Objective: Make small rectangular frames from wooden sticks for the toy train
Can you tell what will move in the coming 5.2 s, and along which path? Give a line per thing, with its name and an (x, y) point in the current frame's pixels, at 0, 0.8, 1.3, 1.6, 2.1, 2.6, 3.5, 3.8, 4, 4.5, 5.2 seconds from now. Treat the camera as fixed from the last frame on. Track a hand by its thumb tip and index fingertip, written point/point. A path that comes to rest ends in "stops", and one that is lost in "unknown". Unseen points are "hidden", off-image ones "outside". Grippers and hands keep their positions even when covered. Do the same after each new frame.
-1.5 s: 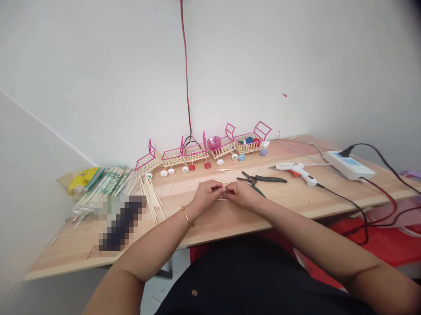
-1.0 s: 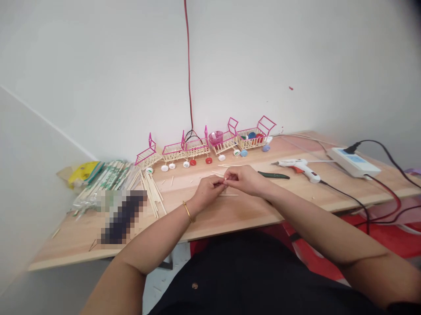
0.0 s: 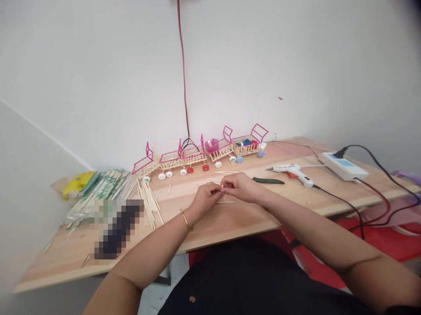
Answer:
green-handled wire cutter pliers: (263, 181) (263, 181) (263, 181) (251, 184) (247, 182) (239, 190) (238, 193) (238, 191) (237, 190) (236, 192) (253, 175)
short wooden stick: (221, 187) (214, 183) (214, 184) (217, 185) (222, 190) (224, 196) hidden hidden hidden hidden (218, 184)
short wooden stick: hidden (212, 181) (213, 181) (216, 182) (222, 188) hidden hidden hidden hidden hidden hidden
left hand: (223, 192)/(225, 194) (216, 180)/(217, 181) (219, 181)/(218, 182) (223, 184)/(222, 186) (226, 190)/(228, 190) (229, 195)/(232, 201) (230, 198)/(229, 208) (229, 194)/(228, 199) (227, 191)/(226, 193) (228, 195)/(227, 194) (219, 182)/(222, 187)
right hand: (223, 190)/(223, 191) (230, 193)/(229, 187) (240, 195)/(240, 175) (258, 194)/(258, 177) (258, 199)/(241, 180) (256, 204)/(235, 182) (251, 205)/(235, 186) (247, 202)/(235, 185) (245, 200)/(234, 183) (244, 200)/(234, 184) (256, 186)/(258, 181)

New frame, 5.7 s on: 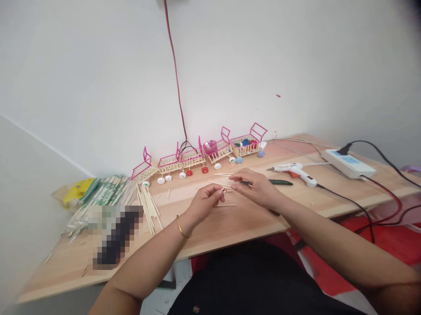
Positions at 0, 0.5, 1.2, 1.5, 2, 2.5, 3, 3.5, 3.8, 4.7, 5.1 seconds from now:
short wooden stick: (222, 190) (214, 183) (187, 173) (184, 177) (180, 186) (175, 200) (193, 176) (199, 183) (204, 185) (203, 199) (204, 200)
short wooden stick: hidden (216, 184) (187, 172) hidden hidden hidden (192, 175) (196, 181) (201, 182) hidden hidden
long wooden stick: (226, 206) (226, 206) (226, 206) (226, 206) (226, 206) (226, 206) (214, 203) (214, 194) (214, 195) (215, 197) (213, 203)
left hand: (224, 191)/(225, 194) (217, 189)/(220, 185) (191, 174)/(193, 176) (186, 182)/(186, 182) (186, 192)/(186, 193) (179, 213)/(182, 214) (197, 176)/(201, 176) (202, 181)/(202, 179) (207, 184)/(206, 186) (193, 191)/(191, 187) (203, 201)/(206, 201)
right hand: (234, 186)/(230, 180) (214, 195)/(218, 199) (221, 170)/(221, 173) (249, 163)/(250, 166) (249, 168)/(249, 168) (201, 234)/(192, 231) (222, 203)/(223, 204) (219, 191)/(220, 193) (208, 192)/(209, 191) (226, 193)/(224, 196) (224, 200)/(222, 203)

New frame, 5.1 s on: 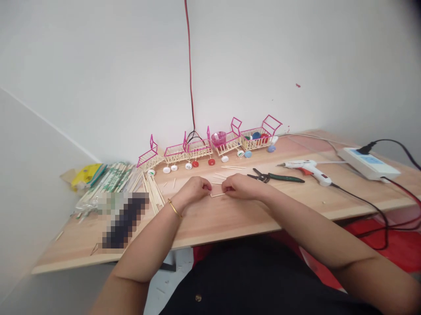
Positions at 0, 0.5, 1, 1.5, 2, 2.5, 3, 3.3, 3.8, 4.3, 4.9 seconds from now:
long wooden stick: (220, 195) (219, 196) (220, 198) (221, 199) (227, 192) (224, 198) (223, 195) (224, 198) (221, 199) (220, 200) (226, 199)
left hand: (208, 192)/(211, 193) (206, 194)/(212, 194) (207, 196)/(213, 197) (207, 200)/(212, 200) (203, 195)/(206, 198) (210, 196)/(213, 195) (206, 200)/(209, 202) (203, 208)/(205, 210) (209, 199)/(214, 200) stops

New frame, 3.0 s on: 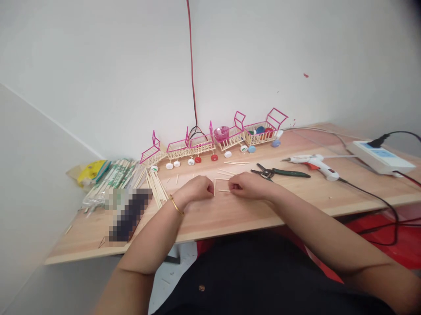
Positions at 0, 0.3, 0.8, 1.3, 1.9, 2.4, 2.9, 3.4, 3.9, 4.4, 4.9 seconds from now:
left hand: (209, 195)/(212, 198) (206, 204)/(207, 206) (211, 194)/(216, 195) (211, 194)/(216, 196) (211, 195)/(216, 197) (210, 195)/(215, 194) (208, 190)/(211, 189) (208, 190)/(210, 190) (209, 187)/(211, 189) (207, 182)/(210, 183) (211, 184)/(211, 187)
right hand: (235, 191)/(234, 193) (235, 192)/(235, 195) (232, 194)/(231, 197) (232, 195)/(230, 198) (229, 182)/(228, 184) (233, 179)/(233, 181) (232, 183)/(231, 186) (232, 177)/(230, 179) (254, 182)/(252, 185) (241, 172)/(240, 175) (242, 175)/(240, 178)

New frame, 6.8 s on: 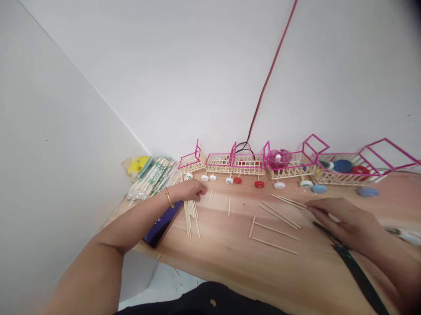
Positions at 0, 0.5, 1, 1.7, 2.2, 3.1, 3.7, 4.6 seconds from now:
left hand: (196, 199)/(196, 197) (199, 196)/(199, 197) (203, 201)/(205, 203) (209, 232)/(208, 232) (251, 203)/(253, 206) (254, 233)/(246, 239) (255, 232)/(247, 238) (255, 230)/(248, 235)
right hand: (313, 212)/(306, 208) (313, 223)/(304, 219) (312, 221)/(303, 218) (312, 219)/(302, 217) (297, 215)/(292, 217) (294, 251)/(299, 255) (303, 236)/(303, 240) (289, 235)/(286, 237)

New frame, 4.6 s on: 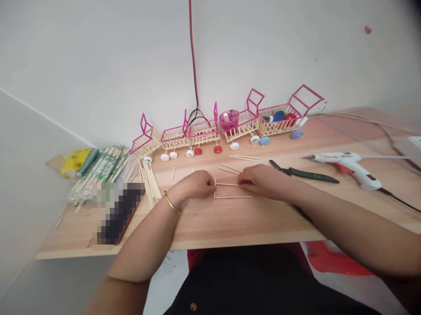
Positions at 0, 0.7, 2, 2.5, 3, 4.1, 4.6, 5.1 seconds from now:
short wooden stick: (215, 188) (214, 188) (214, 190) (214, 190) (214, 190) hidden (232, 167) (235, 171)
left hand: (214, 190)/(208, 197) (212, 189)/(210, 193) (213, 180)/(212, 182) (217, 168)/(209, 175) (216, 170)/(211, 174) (237, 200)/(233, 201) (235, 178)/(233, 186) (238, 181)/(238, 184)
right hand: (242, 184)/(242, 188) (241, 182)/(240, 186) (254, 177)/(253, 181) (254, 183)/(254, 186) (249, 185)/(250, 187) (249, 199)/(246, 199) (237, 172)/(234, 159) (234, 176)/(236, 175)

